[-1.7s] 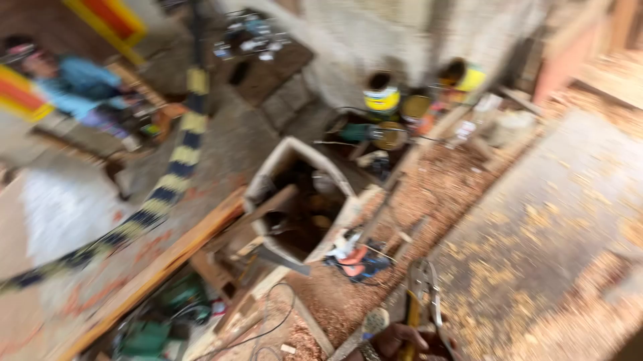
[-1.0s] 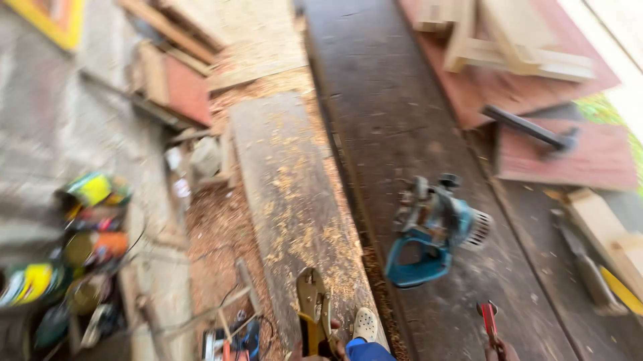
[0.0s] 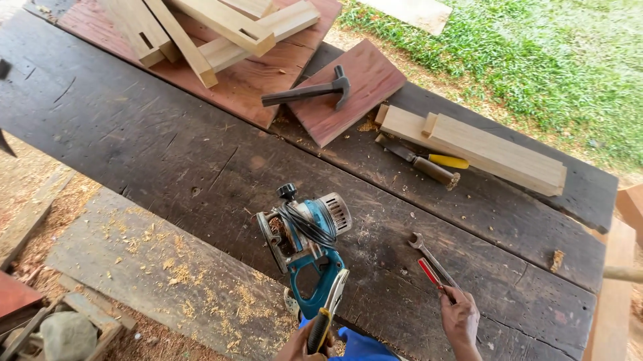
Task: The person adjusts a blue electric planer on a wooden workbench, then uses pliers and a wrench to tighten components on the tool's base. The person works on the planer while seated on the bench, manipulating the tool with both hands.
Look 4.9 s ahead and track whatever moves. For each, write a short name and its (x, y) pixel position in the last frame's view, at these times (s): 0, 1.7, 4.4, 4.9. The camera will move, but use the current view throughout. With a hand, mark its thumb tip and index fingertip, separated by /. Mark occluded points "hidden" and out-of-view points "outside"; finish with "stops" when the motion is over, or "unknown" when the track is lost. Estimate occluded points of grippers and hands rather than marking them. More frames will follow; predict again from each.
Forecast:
blue electric router (planer): (306, 241) (307, 250) outside outside
yellow-handled locking pliers: (328, 311) (403, 293) (386, 298) (386, 298)
red-handled screwdriver: (434, 277) (452, 240) stops
left hand: (323, 347)/(327, 321) (317, 231)/(334, 217) (223, 330)/(230, 330) (232, 324)/(244, 319)
right hand: (444, 293)/(447, 285) (401, 311)/(403, 297) outside outside

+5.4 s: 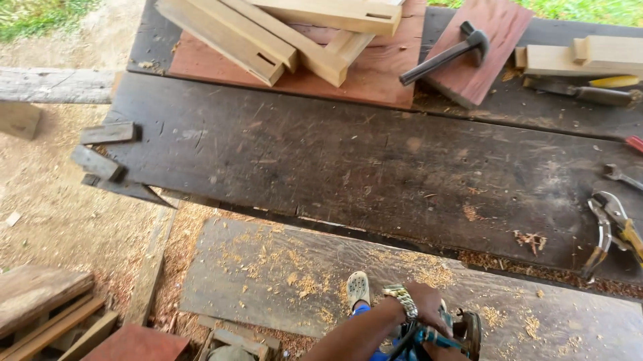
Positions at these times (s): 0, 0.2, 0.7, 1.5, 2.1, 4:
blue electric router (planer): (442, 336) (435, 331) (438, 332) (449, 345) (450, 358) hidden
left hand: (447, 331)/(421, 315) (419, 324)/(404, 318) (401, 296)/(395, 301) (399, 292)/(386, 302) (431, 298)/(424, 310) (451, 292)/(438, 306)
right hand: outside/(424, 342) (411, 355)/(422, 333) outside/(430, 348) outside outside unknown

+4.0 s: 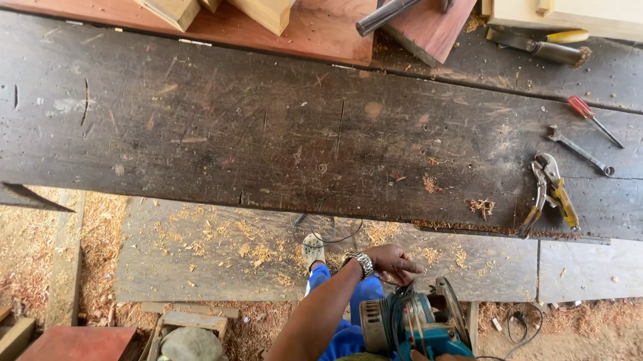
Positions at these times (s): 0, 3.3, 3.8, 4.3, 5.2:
blue electric router (planer): hidden (443, 230) (457, 144) (434, 152) (454, 169)

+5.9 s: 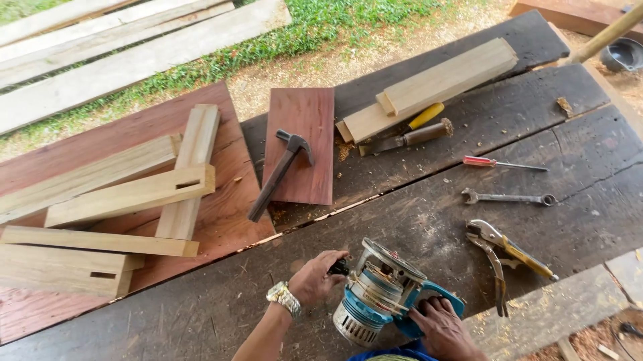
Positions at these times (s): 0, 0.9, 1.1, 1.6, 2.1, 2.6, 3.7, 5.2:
blue electric router (planer): (387, 296) (365, 287) (363, 273) (380, 266) (378, 266) (384, 267) (389, 270) (381, 280)
left hand: (344, 274)/(345, 249) (323, 253)/(328, 248) (315, 245)/(315, 258) (336, 244)/(338, 240) (333, 242)/(337, 230) (335, 225)/(332, 250) (333, 262)/(326, 242) (335, 276)/(336, 240)
right hand: (426, 332)/(410, 308) (412, 320)/(397, 301) (411, 284)/(414, 267) (415, 280)/(422, 273) (414, 272)/(420, 274) (417, 275)/(424, 268) (417, 274)/(415, 259) (398, 268)/(399, 245)

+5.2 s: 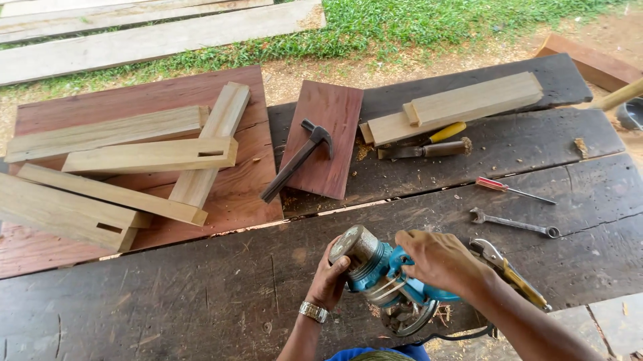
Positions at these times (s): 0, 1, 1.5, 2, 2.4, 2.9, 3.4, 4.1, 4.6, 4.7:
blue electric router (planer): (387, 279) (388, 282) (409, 267) (411, 287) (412, 272) (416, 276) (410, 274) stops
left hand: (345, 265)/(346, 234) (383, 231)/(363, 213) (329, 218)/(334, 206) (375, 263)/(387, 265) (369, 256)/(364, 252) (392, 305)/(368, 240) (386, 303)/(367, 244) (361, 250)/(349, 230) (381, 309)/(361, 248) (382, 306)/(361, 250)
right hand: (406, 269)/(410, 248) (416, 275)/(413, 259) (435, 303)/(421, 298) unknown

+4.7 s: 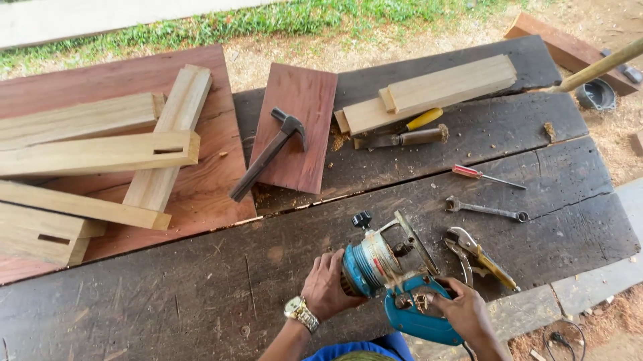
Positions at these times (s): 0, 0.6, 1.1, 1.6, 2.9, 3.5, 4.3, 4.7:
yellow-handled locking pliers: (474, 259) (474, 259) (474, 259) (476, 263) (361, 305) (345, 296) (355, 297) (360, 297)
left hand: (365, 301)/(342, 244) (357, 289)/(342, 232) (365, 296)/(349, 248) (426, 326)/(413, 308) (362, 344)/(382, 285) (343, 331)/(367, 277) (357, 328)/(372, 279) (365, 327)/(380, 284)
right hand: (429, 295)/(432, 282) (414, 285)/(413, 280) (464, 288)/(497, 258) (469, 286)/(487, 251) (413, 334)/(402, 340) (397, 330)/(392, 332) (394, 339)/(393, 339) (389, 341)/(391, 340)

